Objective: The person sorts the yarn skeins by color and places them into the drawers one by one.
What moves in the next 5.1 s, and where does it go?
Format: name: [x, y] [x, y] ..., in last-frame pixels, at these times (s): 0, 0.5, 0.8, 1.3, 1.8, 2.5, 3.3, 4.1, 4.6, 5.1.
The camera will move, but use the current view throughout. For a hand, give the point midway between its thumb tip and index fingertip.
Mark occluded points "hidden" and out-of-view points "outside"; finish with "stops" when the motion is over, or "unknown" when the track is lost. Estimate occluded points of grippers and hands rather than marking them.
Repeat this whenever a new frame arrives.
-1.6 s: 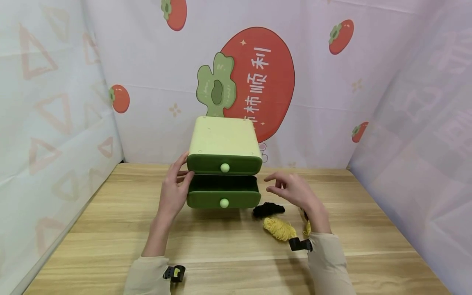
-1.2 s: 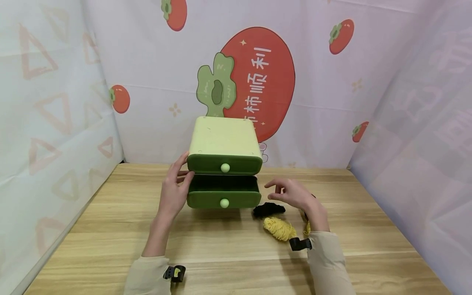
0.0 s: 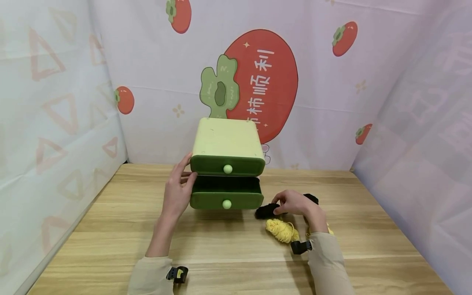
small black yarn skein: [269, 211] [271, 203] [275, 192] [276, 182] [266, 179] [249, 183] [231, 184] hidden hidden hidden
right hand: [274, 210] [275, 205] [278, 194] [282, 185] [273, 183] [249, 186] [231, 189] [231, 191] [247, 184] [268, 177]

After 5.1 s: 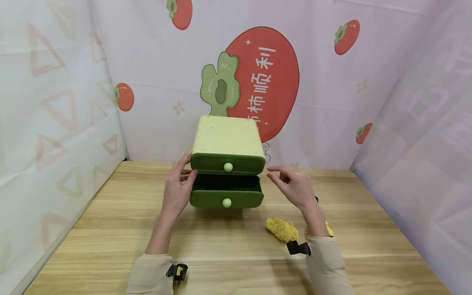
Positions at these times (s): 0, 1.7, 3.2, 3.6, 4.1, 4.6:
thick black yarn skein: [311, 206] [311, 206] [308, 195] [305, 189] [297, 179] [283, 172]
right hand: [268, 175] [300, 191] [304, 187] [302, 181] [296, 174] [283, 170]

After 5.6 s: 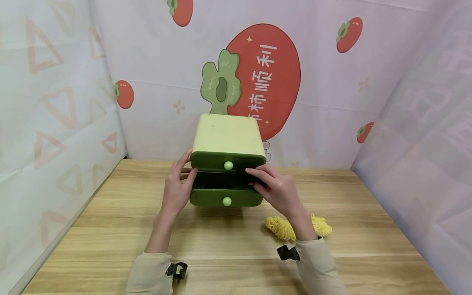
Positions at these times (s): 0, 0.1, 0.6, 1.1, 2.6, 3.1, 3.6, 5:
green middle drawer with round knob: [227, 193] [227, 193] [227, 193] [227, 193] [227, 193] [226, 190] [227, 184] [229, 179]
right hand: [250, 178] [248, 178] [242, 181] [247, 180] [224, 208] [225, 202] [225, 193] [227, 185]

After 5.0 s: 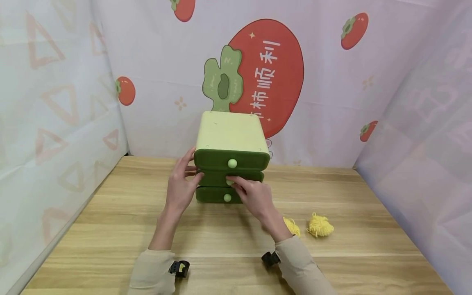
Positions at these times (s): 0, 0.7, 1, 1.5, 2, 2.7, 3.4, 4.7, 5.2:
green bottom drawer with round knob: [227, 195] [227, 195] [227, 195] [227, 195] [227, 195] [226, 202] stops
right hand: [228, 183] [226, 196] [227, 197] [227, 201] [228, 199] [226, 212] [225, 218] [244, 205] [262, 205]

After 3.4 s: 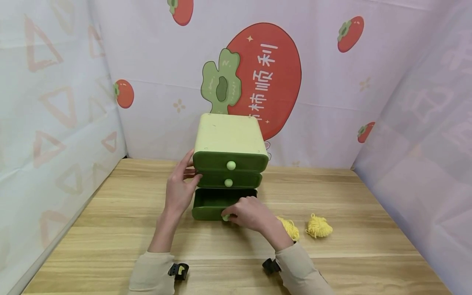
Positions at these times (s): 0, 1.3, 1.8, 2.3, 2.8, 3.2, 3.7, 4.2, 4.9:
long yellow yarn skein: [288, 229] [288, 229] [288, 229] [288, 229] [279, 230] [277, 230] [275, 224] [262, 210] [232, 199]
right hand: [225, 220] [243, 207] [261, 207] [272, 217] [279, 230] [278, 230] [276, 225] [262, 212] [232, 200]

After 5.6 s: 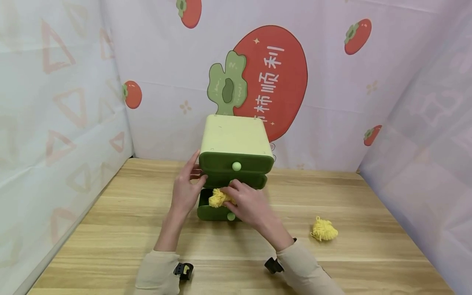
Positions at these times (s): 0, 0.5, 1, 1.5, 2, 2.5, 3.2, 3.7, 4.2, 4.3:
round yellow yarn skein: [324, 230] [324, 230] [324, 230] [324, 230] [324, 230] [324, 230] [320, 228] [321, 229] [317, 223] [313, 221]
right hand: [221, 199] [219, 199] [234, 201] [264, 203] [292, 208] [310, 217] [318, 230] [322, 232] [318, 228] [315, 226]

